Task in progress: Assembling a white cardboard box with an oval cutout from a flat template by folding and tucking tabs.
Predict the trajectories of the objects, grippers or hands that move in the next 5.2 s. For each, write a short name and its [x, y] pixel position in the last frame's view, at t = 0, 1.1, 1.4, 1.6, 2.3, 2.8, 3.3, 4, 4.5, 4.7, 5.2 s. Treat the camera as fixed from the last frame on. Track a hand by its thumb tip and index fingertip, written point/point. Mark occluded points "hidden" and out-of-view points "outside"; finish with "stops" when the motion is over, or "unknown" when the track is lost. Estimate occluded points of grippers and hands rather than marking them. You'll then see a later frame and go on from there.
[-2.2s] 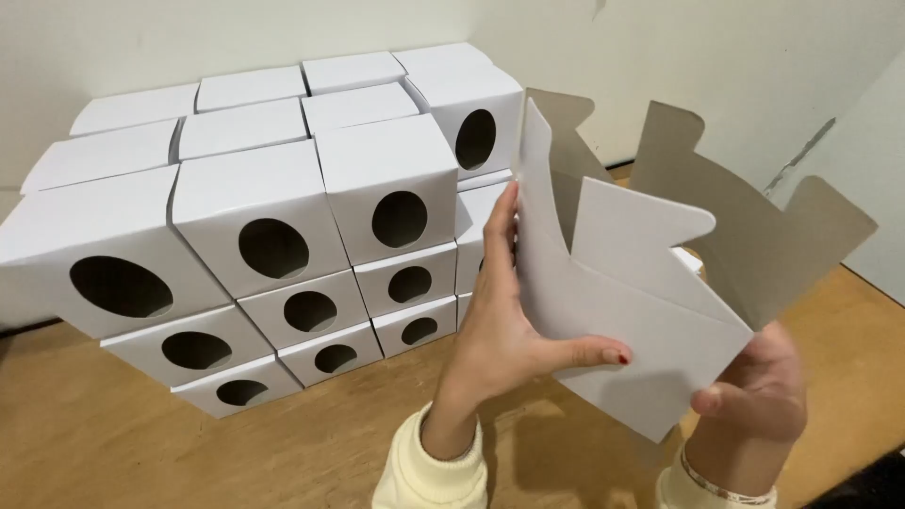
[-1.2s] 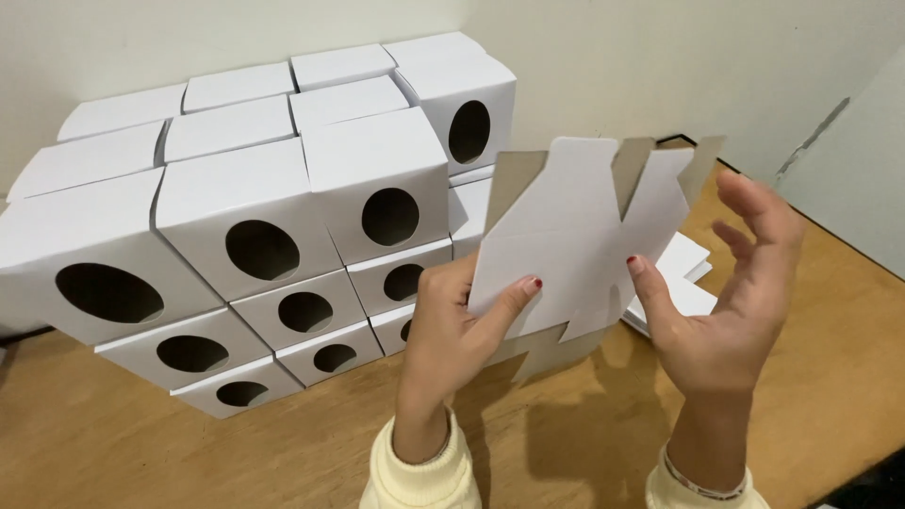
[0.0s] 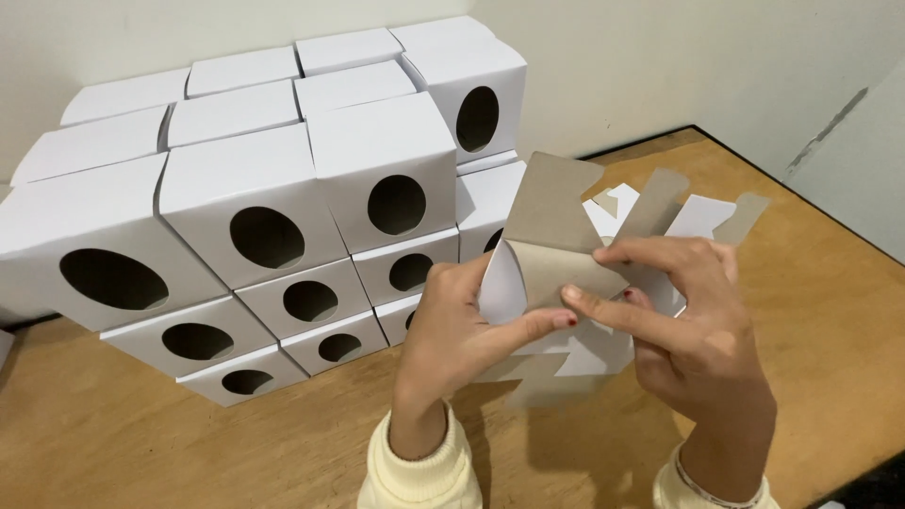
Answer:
white cardboard box template with oval cutout: [583, 283] [616, 337] [607, 337] [604, 340] [621, 358] [601, 369] [588, 367] [562, 356] [553, 350] [549, 352] [555, 335]
left hand: [569, 315]/[533, 303] [574, 352]/[561, 341] [567, 352]/[573, 328] [601, 349]/[584, 316] [611, 327]/[548, 346] [585, 336]/[534, 361] [577, 316]/[533, 344] [551, 321]/[501, 333] [543, 322]/[497, 334] [541, 320]/[494, 330] [532, 293]/[493, 324]
right hand: [641, 282]/[573, 294] [625, 344]/[656, 206] [619, 338]/[653, 257] [605, 338]/[635, 288] [633, 355]/[671, 295] [625, 366]/[657, 315] [614, 356]/[597, 280] [576, 364]/[569, 279] [578, 361]/[573, 292] [585, 370]/[562, 278] [584, 352]/[600, 251]

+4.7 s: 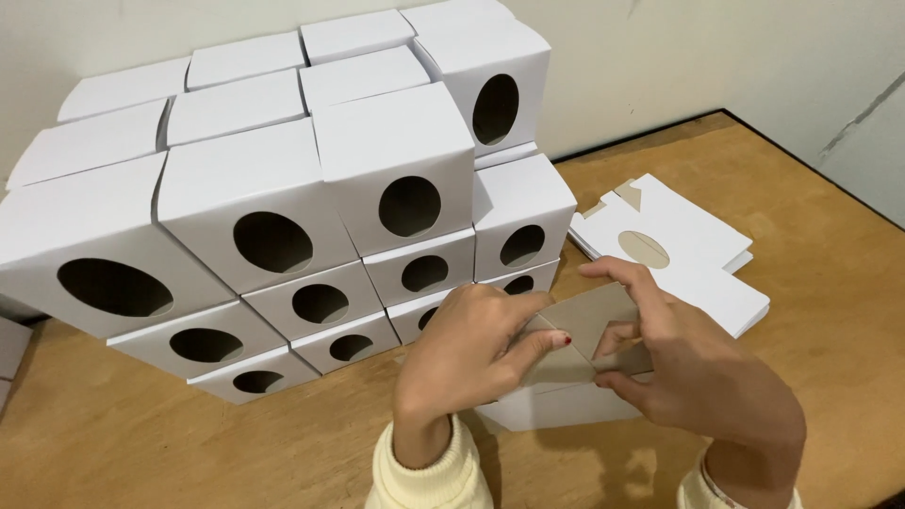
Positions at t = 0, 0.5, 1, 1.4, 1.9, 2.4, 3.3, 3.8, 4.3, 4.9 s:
white cardboard box template with oval cutout: [573, 365] [581, 351] [593, 355] [601, 362] [612, 385] [608, 404] [579, 371] [580, 375] [583, 350] [617, 315]
left hand: [565, 334]/[514, 343] [558, 308]/[513, 338] [592, 328]/[557, 353] [608, 324]/[585, 338] [633, 315]/[624, 326] [626, 321]/[614, 330] [571, 322]/[562, 333] [578, 332]/[564, 329] [578, 340]/[562, 345] [543, 303]/[531, 301]
right hand: [610, 382]/[585, 283] [611, 367]/[631, 259] [607, 331]/[619, 295] [620, 324]/[614, 308] [630, 335]/[621, 325] [633, 354]/[632, 342] [608, 339]/[613, 346] [608, 340]/[618, 357] [595, 331]/[598, 339] [660, 307]/[762, 257]

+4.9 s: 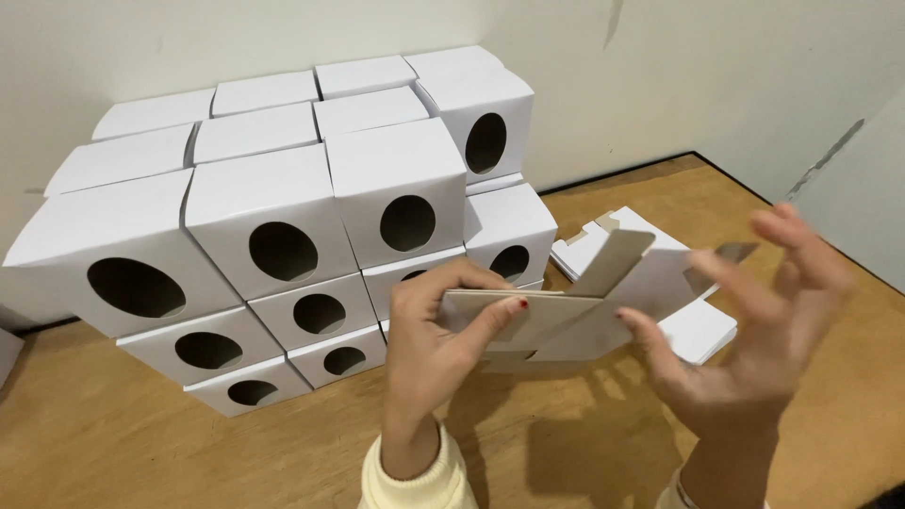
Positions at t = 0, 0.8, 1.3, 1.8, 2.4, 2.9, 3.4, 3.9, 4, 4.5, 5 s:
white cardboard box template with oval cutout: [587, 308] [584, 296] [602, 302] [590, 319] [551, 326] [541, 335] [541, 346] [541, 333] [542, 335] [540, 342] [551, 323]
left hand: [524, 299]/[514, 297] [546, 281]/[499, 208] [605, 357]/[590, 354] [570, 307]/[502, 247] [541, 319]/[520, 253] [534, 305]/[514, 260] [536, 317]/[512, 265] [526, 307]/[503, 260] [530, 310]/[505, 262] [527, 317]/[505, 269] [543, 310]/[517, 269]
right hand: [624, 304]/[700, 257] [636, 290]/[660, 251] [697, 284]/[658, 255] [636, 322]/[624, 294] [598, 313]/[594, 295] [552, 316]/[563, 311] [590, 310]/[566, 311] [600, 294]/[592, 320] [603, 301]/[585, 304] [613, 299]/[655, 333] [645, 284]/[647, 327]

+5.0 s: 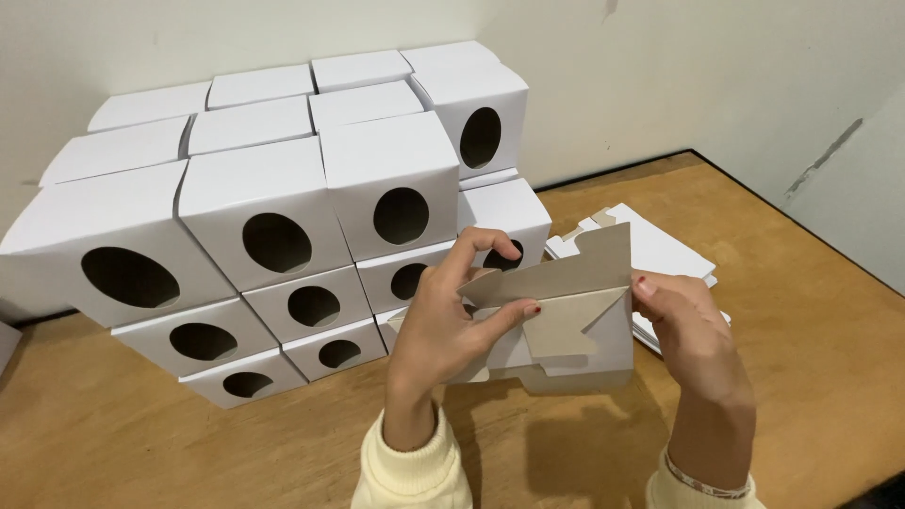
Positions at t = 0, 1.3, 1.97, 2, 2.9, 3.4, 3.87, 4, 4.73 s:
white cardboard box template with oval cutout: [544, 318] [579, 301] [577, 336] [577, 336] [590, 311] [586, 339] [582, 318] stops
left hand: [536, 305]/[511, 264] [595, 295]/[599, 253] [583, 302]/[587, 284] [584, 302]/[588, 283] [592, 307]/[580, 300] [589, 329]/[569, 350] [590, 317]/[585, 295] [578, 308]/[579, 285] [576, 330]/[555, 290]
right hand: [639, 280]/[641, 323] [613, 299]/[622, 316] [596, 295]/[629, 285] [595, 292]/[633, 284] [676, 306]/[666, 300] [623, 341]/[627, 336] [616, 308]/[596, 308] [608, 306]/[591, 307] [686, 274]/[632, 289]

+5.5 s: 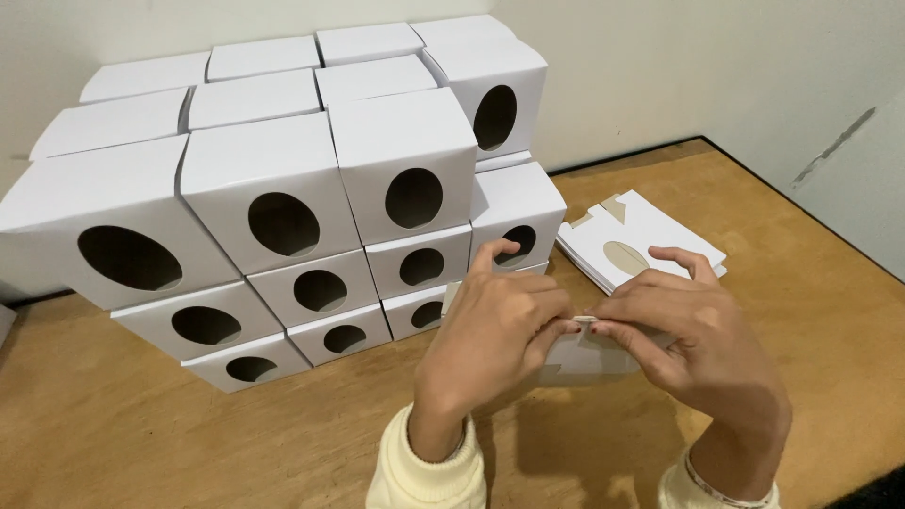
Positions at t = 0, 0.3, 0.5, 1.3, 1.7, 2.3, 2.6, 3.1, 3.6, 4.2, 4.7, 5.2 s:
white cardboard box template with oval cutout: [583, 344] [584, 342] [591, 336] [606, 258] [583, 305] [596, 304] [639, 247] [645, 274] [612, 329] [614, 362] [585, 236] [602, 280]
left hand: [575, 320]/[559, 333] [579, 316]/[560, 328] [586, 311]/[585, 304] [580, 271]/[533, 211] [518, 271]/[553, 242] [551, 249]/[536, 199] [531, 249]/[470, 179] [598, 360]/[586, 313] [593, 347]/[586, 273] [574, 347]/[545, 296] [523, 238]/[498, 239] [573, 269]/[568, 261]
right hand: [602, 323]/[596, 329] [597, 311]/[596, 323] [599, 310]/[601, 315] [720, 272]/[720, 264] [649, 314]/[649, 290] [647, 305]/[670, 234] [735, 269]/[799, 186] [721, 229]/[748, 191] [647, 264]/[632, 230] [570, 298]/[529, 288] [894, 234]/[893, 227] [608, 273]/[591, 259]

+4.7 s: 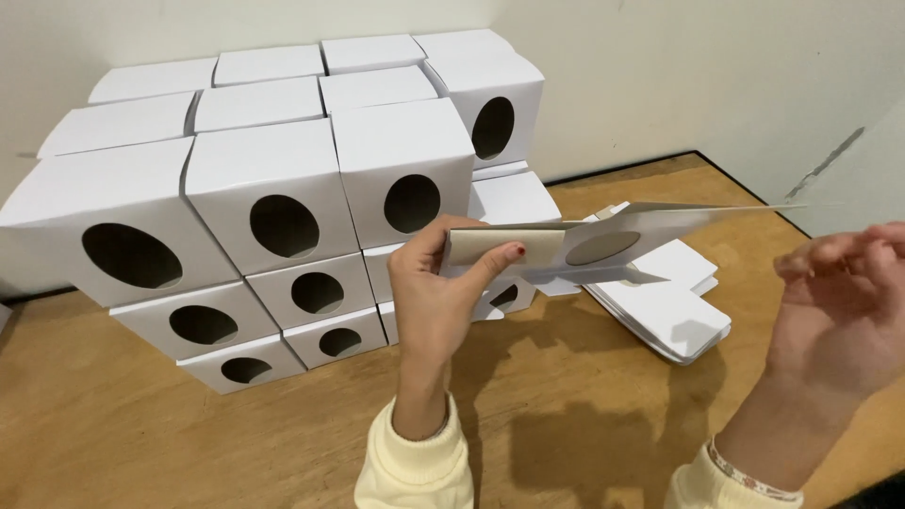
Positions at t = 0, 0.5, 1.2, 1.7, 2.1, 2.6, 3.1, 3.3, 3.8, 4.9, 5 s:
white cardboard box template with oval cutout: [580, 243] [596, 287] [599, 300] [602, 291] [611, 298] [612, 311] [591, 317] [586, 315] [578, 316] [596, 298] [594, 313]
left hand: [521, 244]/[496, 245] [568, 275]/[563, 268] [581, 292]/[585, 284] [579, 277]/[572, 273] [562, 261]/[583, 272] [572, 288]/[582, 281] [577, 294]/[578, 291] [565, 284]/[571, 294] [565, 290]/[566, 295] [530, 293]/[528, 285] [524, 307]/[525, 302]
right hand: [876, 248]/[874, 242] [603, 280]/[586, 267] [605, 288]/[591, 296] [619, 274]/[609, 277] [619, 278]/[610, 276] [629, 282]/[614, 286] [588, 292]/[578, 292] [590, 292]/[579, 284] [584, 299]/[564, 294] [728, 250]/[786, 236] [748, 242]/[874, 205]

